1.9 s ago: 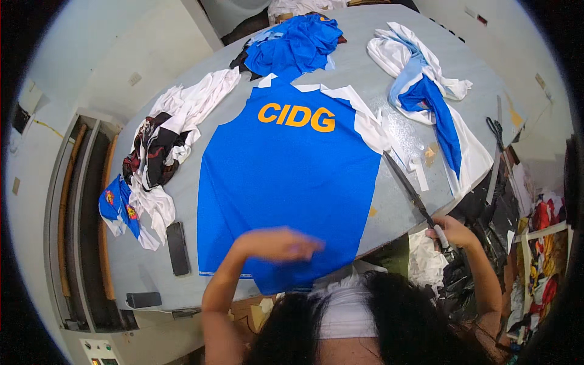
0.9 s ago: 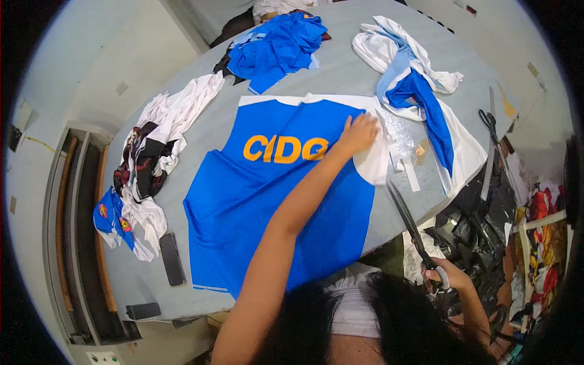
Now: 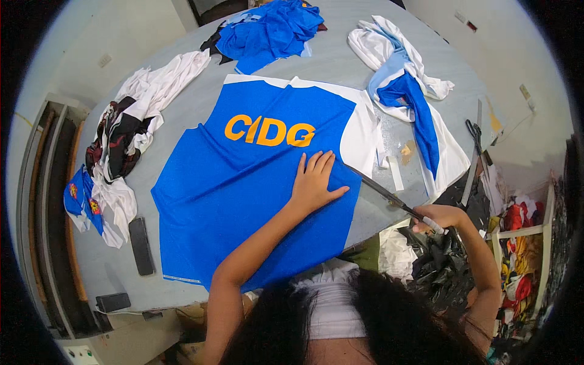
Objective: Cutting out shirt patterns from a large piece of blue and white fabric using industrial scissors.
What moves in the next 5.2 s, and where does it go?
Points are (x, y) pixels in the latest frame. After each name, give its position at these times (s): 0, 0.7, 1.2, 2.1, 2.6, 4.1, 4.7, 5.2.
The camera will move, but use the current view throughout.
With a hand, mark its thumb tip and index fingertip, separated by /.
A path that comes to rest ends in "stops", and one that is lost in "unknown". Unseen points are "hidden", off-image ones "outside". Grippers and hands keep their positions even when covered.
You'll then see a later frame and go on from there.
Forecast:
large scissors with white-wrapped handle: (398, 201) (397, 199) (396, 199) (395, 210) (381, 207) (370, 200) stops
left hand: (345, 189)/(332, 155) (344, 189)/(331, 154) (345, 189)/(332, 154) (345, 189)/(332, 153) (334, 179)/(333, 144) (332, 179)/(327, 132) (332, 180)/(326, 133) (329, 159)/(321, 125)
right hand: (412, 230)/(419, 224) (409, 228)/(419, 220) (410, 225)/(420, 223) (403, 234)/(413, 238) (387, 235)/(397, 241) (371, 226)/(383, 237) (367, 231)/(378, 241) (367, 234)/(378, 242)

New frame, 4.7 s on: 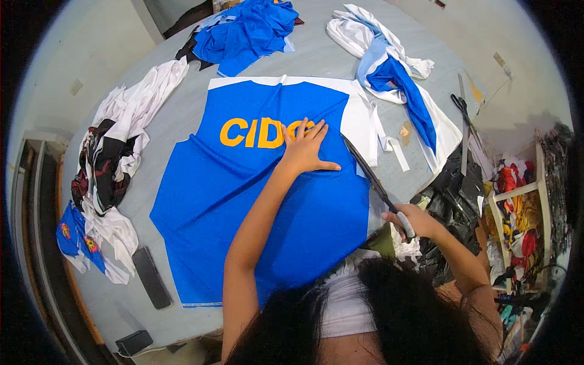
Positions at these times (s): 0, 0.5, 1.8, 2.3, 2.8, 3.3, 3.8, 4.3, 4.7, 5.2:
blue CIDG shirt panel: (262, 182) (262, 182) (271, 193) (264, 198) stops
large scissors with white-wrapped handle: (379, 187) (380, 189) (363, 166) (361, 165) (361, 165) (357, 160) (348, 147) (343, 144) (337, 132) (337, 132)
large white fabric offcut: (360, 126) (360, 126) (349, 117) stops
left hand: (339, 172)/(325, 126) (333, 151)/(318, 119) (328, 143)/(314, 115) (329, 146)/(314, 112) unknown
right hand: (384, 216)/(394, 224) (384, 219)/(394, 225) (366, 189)/(386, 208) (365, 186)/(382, 209) (362, 187)/(381, 210) (357, 182)/(376, 204) (346, 166)/(364, 188) (342, 168)/(356, 183) (331, 151)/(339, 161) (331, 152)/(336, 161)

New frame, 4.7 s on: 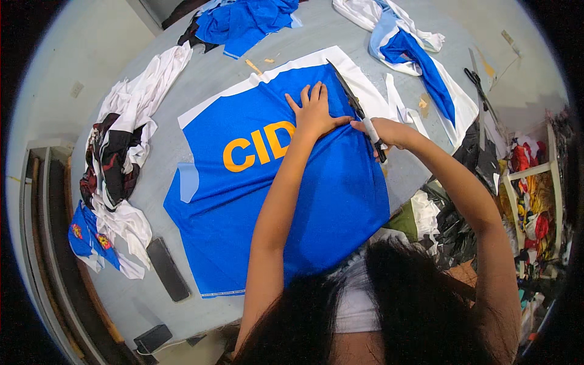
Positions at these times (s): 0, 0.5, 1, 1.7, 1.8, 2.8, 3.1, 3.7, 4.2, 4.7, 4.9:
blue CIDG shirt panel: (283, 178) (283, 178) (283, 178) (283, 178) (283, 178) (249, 143) (268, 102) (210, 140) (212, 147) (209, 153) (207, 155)
large scissors with white-wrapped handle: (355, 104) (355, 104) (348, 92) (403, 172) (408, 180) (418, 116) stops
large white fabric offcut: (367, 89) (367, 89) (367, 89) (434, 156) (440, 165) hidden hidden hidden hidden hidden hidden
right hand: (350, 124)/(359, 135) (350, 125)/(355, 135) (340, 109)/(353, 126) (392, 163)/(379, 182) (395, 177)/(381, 192) (425, 148)/(432, 137) (424, 146)/(432, 138) (427, 143)/(433, 134) stops

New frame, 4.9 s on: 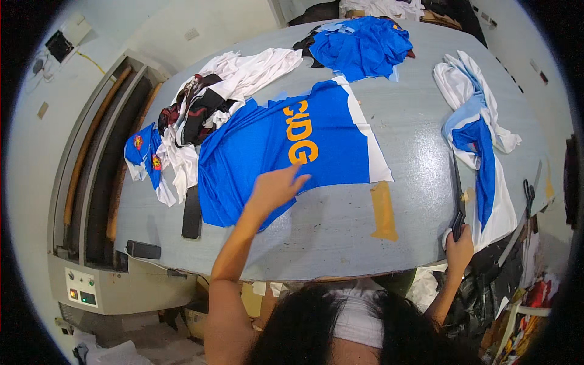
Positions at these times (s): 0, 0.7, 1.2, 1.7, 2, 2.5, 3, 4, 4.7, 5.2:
blue CIDG shirt panel: (274, 151) (283, 155) (294, 155) (290, 155) (287, 160) (289, 157) (300, 164) (306, 167) stops
large scissors with white-wrapped handle: (459, 205) (457, 205) (458, 203) (462, 206) (456, 202) (442, 237) (409, 278) (397, 265) (402, 256) (404, 254)
left hand: (312, 181)/(299, 168) (286, 109)/(285, 105) (305, 93)/(296, 89) (358, 120)/(353, 108) (345, 88)/(341, 83) (342, 127)/(336, 111) (387, 212)/(396, 194) (392, 223)/(397, 191) (391, 216)/(395, 187) unknown
right hand: (453, 233)/(463, 227) (452, 232)/(462, 227) (451, 235)/(462, 231) (452, 234)/(463, 230) (450, 229)/(461, 226) (440, 263)/(439, 269) (404, 321)/(404, 314) (376, 300)/(383, 299) (383, 287)/(392, 297) (387, 278)/(398, 293)

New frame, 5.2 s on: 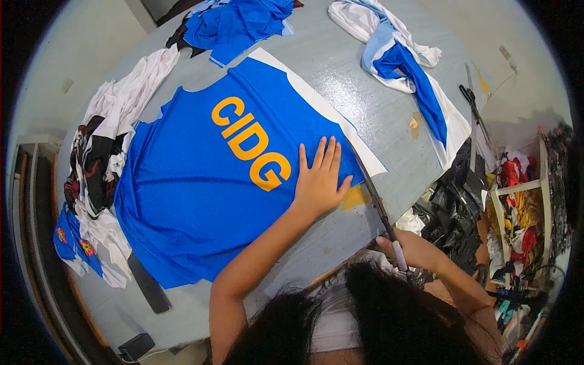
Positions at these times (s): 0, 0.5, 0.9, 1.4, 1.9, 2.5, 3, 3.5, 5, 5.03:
large scissors with white-wrapped handle: (381, 208) (376, 195) (375, 189) (371, 179) (363, 166) (372, 163) (420, 210) (400, 204) (392, 196) (393, 196)
right hand: (379, 241)/(394, 246) (376, 229)/(387, 237) (376, 225)/(391, 231) (371, 212)/(387, 225) (364, 197)/(379, 212) (376, 190)/(396, 216) (421, 240)/(422, 245) (418, 233)/(420, 230) (408, 227)/(418, 219) (408, 226)/(418, 218)

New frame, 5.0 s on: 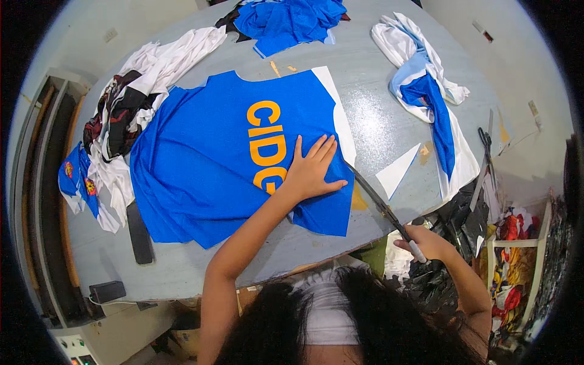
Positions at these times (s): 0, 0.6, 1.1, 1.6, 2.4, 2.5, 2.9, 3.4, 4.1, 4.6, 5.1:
large scissors with white-wrapped handle: (389, 213) (385, 219) (372, 203) (367, 197) (363, 198) (361, 197) (359, 190) (353, 185) (348, 172) (340, 157) (336, 160)
right hand: (396, 244)/(408, 240) (388, 251)/(397, 252) (371, 240)/(387, 242) (365, 228)/(381, 236) (357, 231)/(373, 240) (354, 225)/(368, 237) (351, 217)/(368, 230) (344, 206)/(361, 230) (335, 204)/(343, 207) (326, 176)/(340, 199) (323, 172)/(330, 196)

